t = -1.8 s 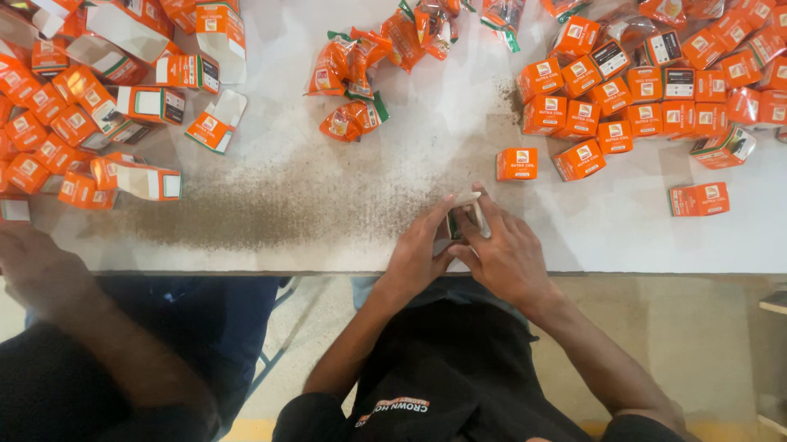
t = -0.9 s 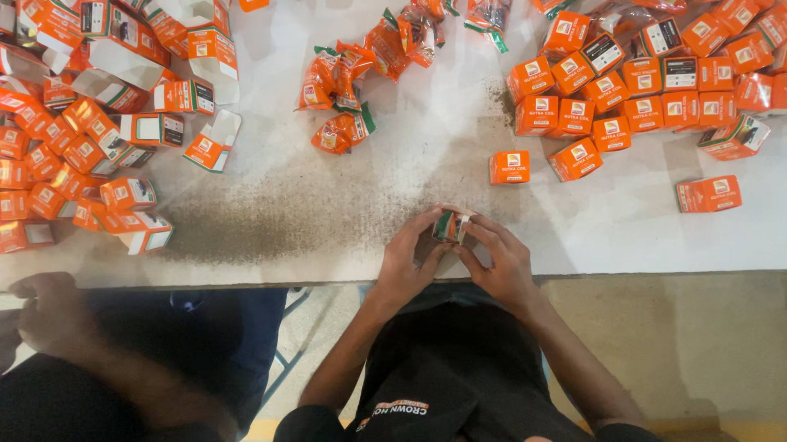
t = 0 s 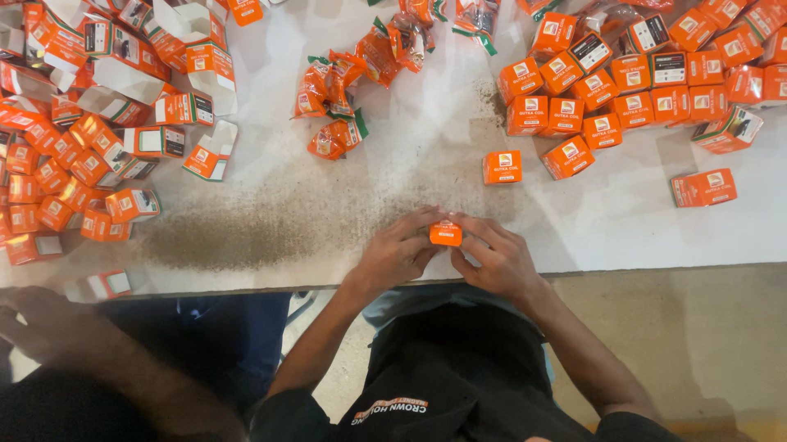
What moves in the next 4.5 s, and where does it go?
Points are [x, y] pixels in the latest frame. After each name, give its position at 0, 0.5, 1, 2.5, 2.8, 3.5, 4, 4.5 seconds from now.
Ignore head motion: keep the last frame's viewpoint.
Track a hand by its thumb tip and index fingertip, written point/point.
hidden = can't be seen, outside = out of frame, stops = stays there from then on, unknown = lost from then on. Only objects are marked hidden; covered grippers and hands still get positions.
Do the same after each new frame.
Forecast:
small orange carton: [445, 232] [448, 232] [447, 232] [543, 169] [543, 169] [557, 174] [637, 97] [652, 89]
small orange carton: hidden hidden hidden hidden outside [407, 185] [452, 197] [470, 191]
orange and green plastic packet: [337, 136] [337, 136] [337, 136] [444, 208] [469, 212] [474, 159] [541, 105] [535, 189]
small orange carton: [502, 167] [502, 167] [502, 167] [502, 167] [502, 167] [525, 147] [568, 100] [614, 48]
small orange carton: [567, 157] [567, 157] [567, 157] [567, 157] [567, 157] [583, 154] [667, 76] [675, 71]
small orange carton: [601, 130] [601, 130] [601, 130] [601, 130] [601, 130] [601, 130] [705, 57] [699, 52]
small orange carton: [528, 114] [528, 114] [528, 114] [528, 114] [528, 114] [528, 114] [532, 77] [534, 65]
small orange carton: [564, 117] [564, 117] [564, 117] [564, 117] [564, 117] [564, 117] [620, 56] [646, 17]
left hand: [440, 245]/[442, 233] [437, 246]/[437, 238] [440, 252]/[441, 238] [434, 225]/[442, 162] outside [391, 179]/[390, 169] [465, 217]/[459, 186] [468, 215]/[478, 175]
right hand: [456, 246]/[452, 233] [456, 246]/[460, 239] [455, 248]/[449, 227] [447, 216]/[441, 186] [471, 205]/[468, 203] [467, 166]/[468, 154] [538, 103]/[540, 93] [577, 170]/[553, 158]

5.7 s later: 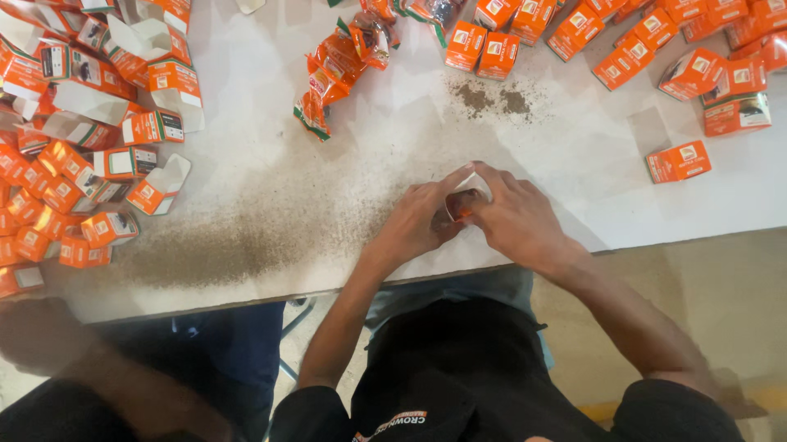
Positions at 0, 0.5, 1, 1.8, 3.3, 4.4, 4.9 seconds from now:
small orange carton: [464, 200] [458, 204] [461, 203] [457, 211] [598, 80] stops
small orange carton: [250, 5] [250, 5] [250, 5] [250, 5] [250, 5] [453, 246] [440, 215]
orange and green plastic packet: [312, 113] [312, 113] [312, 113] [312, 113] [436, 241] [464, 214] [474, 237]
left hand: [463, 227]/[471, 163] [464, 222]/[443, 186] [455, 226]/[458, 192] [445, 229]/[455, 215] [323, 80]/[314, 47] [455, 232]/[453, 193] [454, 240]/[439, 180]
right hand: [472, 216]/[462, 204] [477, 209]/[471, 203] [467, 224]/[472, 197] [467, 229]/[465, 206] [417, 234]/[425, 231] [461, 203]/[458, 203] [449, 220]/[452, 213]

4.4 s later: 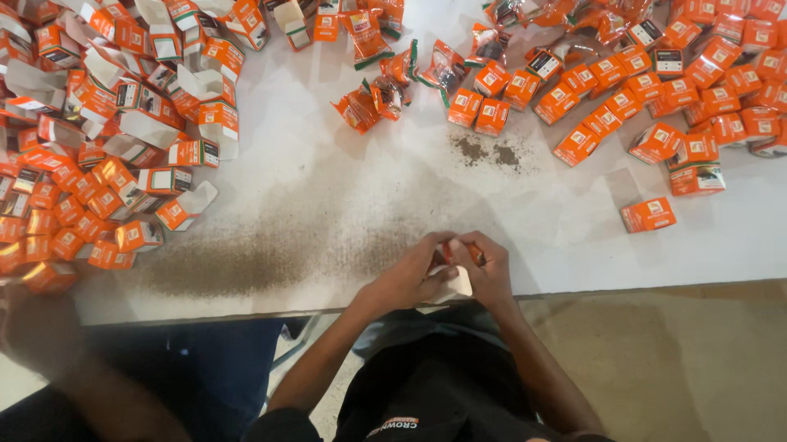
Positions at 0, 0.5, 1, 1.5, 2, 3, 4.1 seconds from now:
small orange carton: [448, 277] [437, 249] [432, 251] [438, 251] [441, 254] [435, 249] [433, 252]
orange and green plastic packet: [460, 252] [467, 272] [444, 246] [436, 255] hidden hidden hidden
left hand: [451, 268]/[451, 234] [450, 276]/[439, 221] [440, 265]/[432, 230] [451, 273]/[438, 241] [447, 273]/[444, 235] [434, 272]/[432, 245] [428, 276]/[431, 262]
right hand: [458, 245]/[456, 245] [447, 259]/[450, 254] [454, 273]/[461, 245] [447, 254]/[450, 242] [440, 262]/[448, 252] [447, 277]/[450, 247] [450, 276]/[446, 259]

